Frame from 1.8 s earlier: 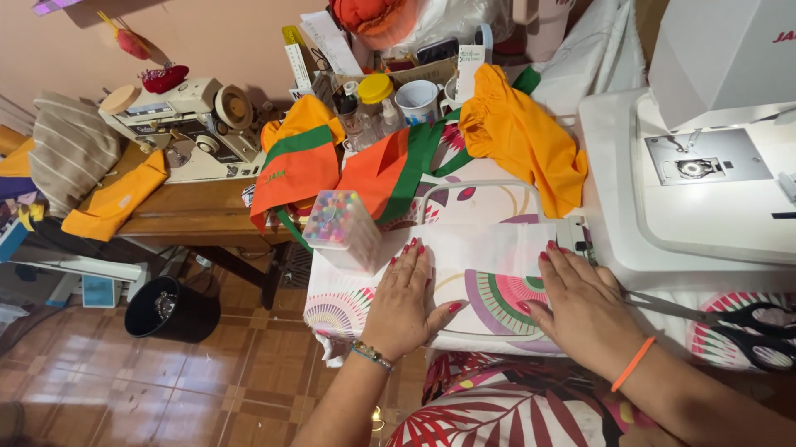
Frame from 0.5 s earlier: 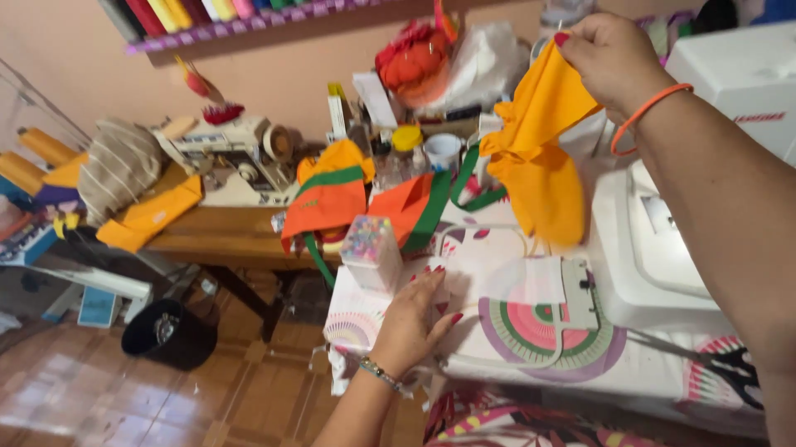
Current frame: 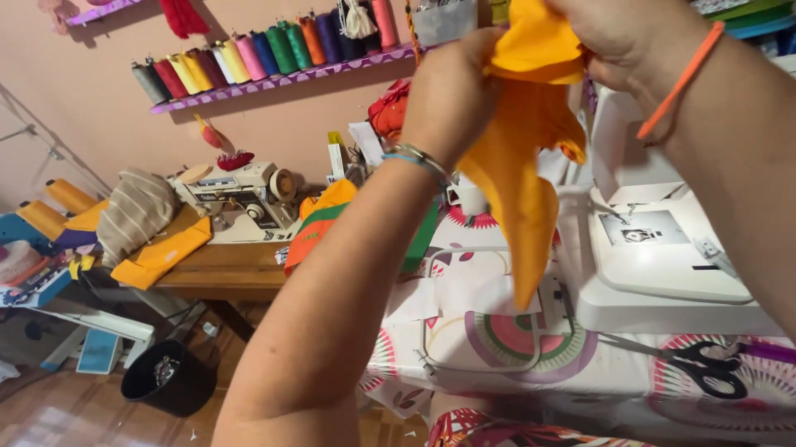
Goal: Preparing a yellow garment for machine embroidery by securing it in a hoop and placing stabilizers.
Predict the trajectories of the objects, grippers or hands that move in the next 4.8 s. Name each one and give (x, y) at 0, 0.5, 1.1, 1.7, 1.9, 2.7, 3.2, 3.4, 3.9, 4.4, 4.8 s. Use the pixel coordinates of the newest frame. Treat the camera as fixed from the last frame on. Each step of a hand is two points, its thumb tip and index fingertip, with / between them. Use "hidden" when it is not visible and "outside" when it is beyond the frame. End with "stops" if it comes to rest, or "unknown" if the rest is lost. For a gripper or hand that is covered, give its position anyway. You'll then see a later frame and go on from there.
yellow gathered garment: (522, 130) (505, 161) (513, 191) (483, 182) (467, 170) (453, 219) (470, 284) (471, 286) (480, 290) stops
left hand: (486, 84)/(508, 25) (508, 89)/(505, 82) (496, 133)/(499, 135) (409, 97)/(419, 107) (403, 97)/(421, 97) (413, 251)/(426, 237) (440, 342)/(442, 322) (443, 345)/(440, 328) (457, 289)/(459, 275) (431, 283)/(428, 249) (408, 286)/(416, 264)
right hand: (517, 13)/outside (555, 47)/(540, 16) (506, 103)/(502, 95) (577, 74)/(553, 78) (583, 76)/(546, 73) (518, 211)/(505, 217) (561, 335)/(533, 316) (561, 340)/(531, 321) (524, 254)/(520, 255) (511, 226)/(517, 234) (516, 228)/(522, 233)

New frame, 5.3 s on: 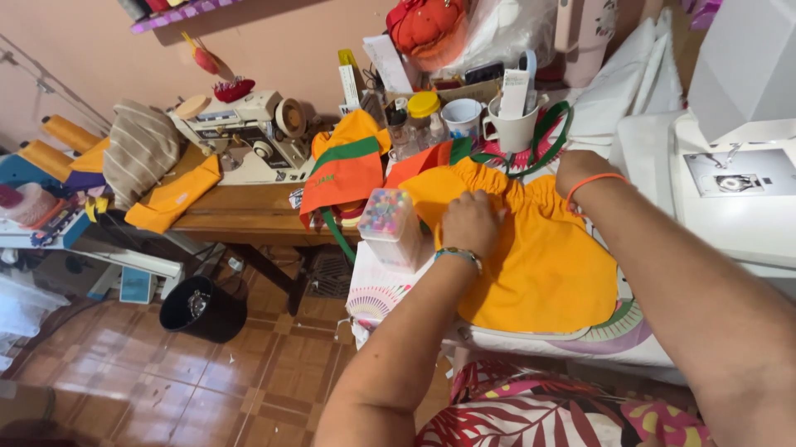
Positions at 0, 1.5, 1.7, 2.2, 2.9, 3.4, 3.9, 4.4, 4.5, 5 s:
yellow gathered garment: (522, 248) (505, 235) (502, 239) (520, 236) (521, 243) (520, 242) (509, 234) stops
clear box of colorful pins: (391, 227) (391, 227) (391, 227) (391, 227) (391, 227) (391, 227) (391, 227) (393, 235) (398, 228) (402, 209)
left hand: (501, 210)/(480, 205) (471, 196)/(459, 194) (476, 195)/(472, 190) (495, 228)/(493, 198) (488, 224)/(490, 203) (488, 218)/(492, 199) (455, 293)/(453, 283) (424, 274)/(375, 250) (421, 269)/(392, 257) (424, 248)/(395, 238)
right hand: (567, 187)/(573, 192) (552, 169)/(556, 167) (534, 192)/(531, 192) (572, 182)/(575, 185) (584, 181)/(591, 185) (572, 200)/(568, 192) (531, 328)/(524, 295) (522, 324)/(516, 298) (523, 325)/(518, 299) (527, 320)/(523, 293)

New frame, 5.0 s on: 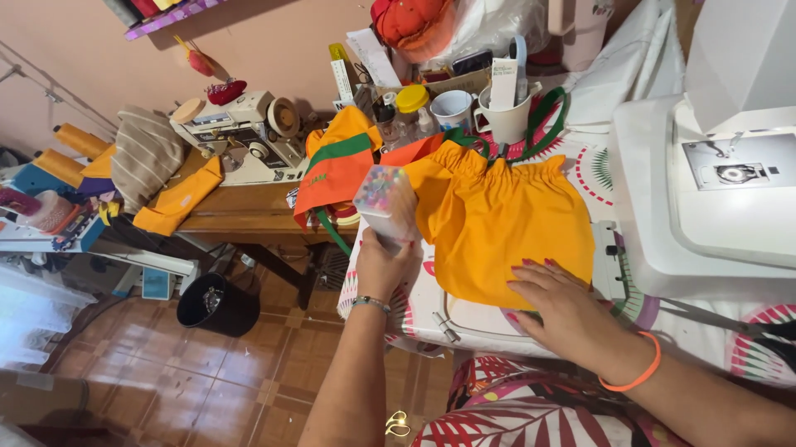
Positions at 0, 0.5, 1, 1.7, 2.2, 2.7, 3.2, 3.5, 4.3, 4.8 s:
yellow gathered garment: (500, 223) (488, 199) (462, 187) (499, 211) (505, 211) (497, 218) (497, 218) (497, 223) (503, 220) (503, 218)
left hand: (411, 243)/(384, 234) (450, 297)/(454, 286) (545, 292)/(543, 244) (499, 263)/(490, 240) (491, 263)/(483, 251) (470, 258)/(462, 254) (445, 261)/(439, 265) (454, 231)/(457, 230) (495, 211)/(495, 196) (485, 211)/(475, 191)
right hand: (513, 315)/(509, 287) (522, 231)/(519, 234) (512, 150)/(513, 151) (534, 280)/(530, 279) (536, 284)/(534, 284) (533, 260)/(549, 227) (531, 262)/(554, 227) (531, 262)/(554, 227) (517, 229)/(538, 197) (519, 226)/(544, 194)

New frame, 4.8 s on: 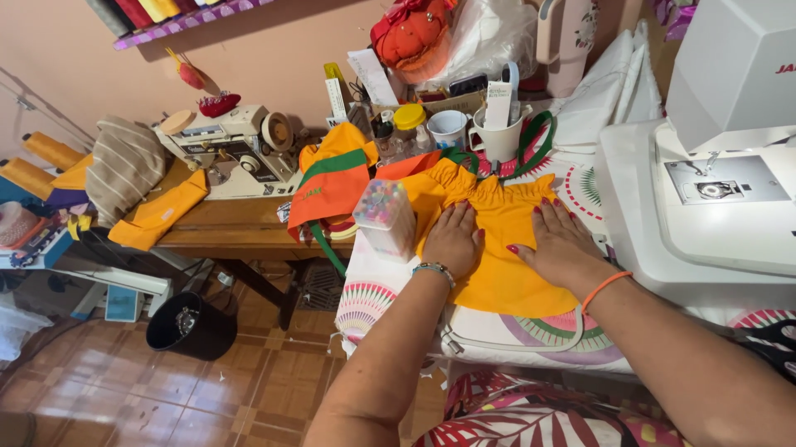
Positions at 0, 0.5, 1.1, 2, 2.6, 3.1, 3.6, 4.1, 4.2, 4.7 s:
grey inner embroidery hoop: (734, 199) (734, 199) (734, 199) (734, 199) (734, 199) (734, 199) (734, 199) (727, 237) (704, 244) (505, 279)
small grey hoop clip: hidden hidden hidden hidden hidden hidden hidden outside (773, 215) (460, 231)
small grey hoop clip: hidden hidden hidden hidden hidden hidden hidden outside (775, 244) hidden
left hand: (481, 229)/(469, 210) (481, 232)/(465, 209) (477, 231)/(462, 209) (483, 227)/(461, 207) (502, 248)/(473, 218) (493, 244)/(473, 219) stops
right hand: (514, 243)/(536, 213) (515, 243)/(543, 210) (540, 203)/(553, 194) (524, 231)/(534, 210) (514, 245)/(534, 215) (514, 251)/(533, 221) (550, 291)/(556, 256) (728, 331)/(713, 309) (691, 360)/(649, 327) (501, 356)/(457, 333)

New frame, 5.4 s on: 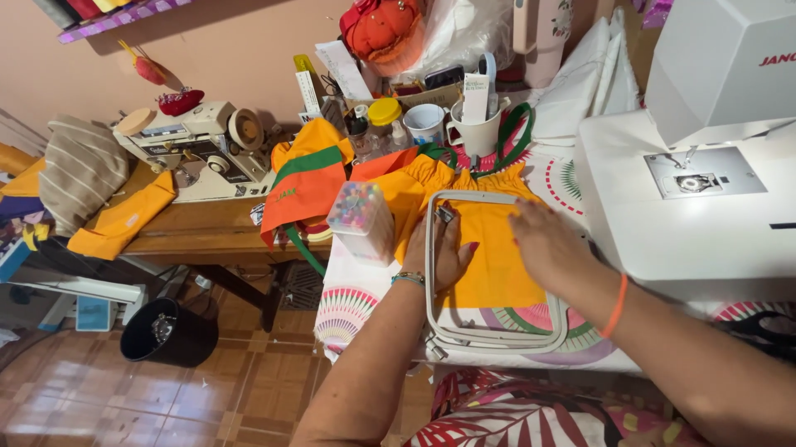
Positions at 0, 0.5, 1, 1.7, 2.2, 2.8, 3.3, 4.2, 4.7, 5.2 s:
small grey hoop clip: (445, 215) (445, 215) (445, 215) (444, 214) (474, 247) (488, 242) stops
small grey hoop clip: hidden hidden (468, 319) hidden hidden (502, 256) stops
left hand: (475, 242)/(456, 213) (474, 241)/(454, 213) (471, 244)/(451, 214) (473, 244)/(453, 216) (471, 245)/(454, 212) (476, 242)/(455, 211) (476, 242)/(455, 210) (422, 217)/(432, 207) (434, 225)/(438, 202) (439, 217)/(442, 206)
right hand: (519, 238)/(507, 222) (533, 234)/(523, 214) (476, 325)/(450, 319) (472, 225)/(458, 216) (482, 248)/(476, 245) (543, 232)/(526, 209) stops

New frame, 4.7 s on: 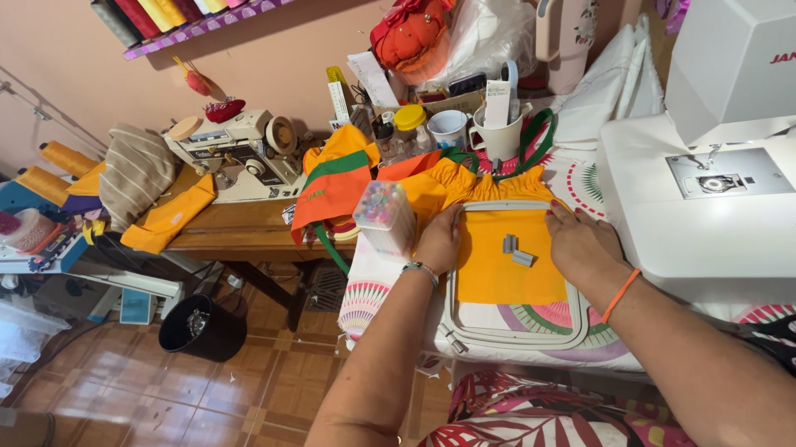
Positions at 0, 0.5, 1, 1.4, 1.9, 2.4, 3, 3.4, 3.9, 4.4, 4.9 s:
right hand: (564, 237)/(548, 216) (569, 239)/(551, 218) (575, 233)/(555, 219) (487, 192)/(495, 183) (488, 187)/(491, 182) (488, 176)/(492, 174) (509, 188)/(512, 191) (519, 192)/(518, 189) (558, 251)/(547, 226) (560, 246)/(549, 224) (557, 247)/(553, 220)

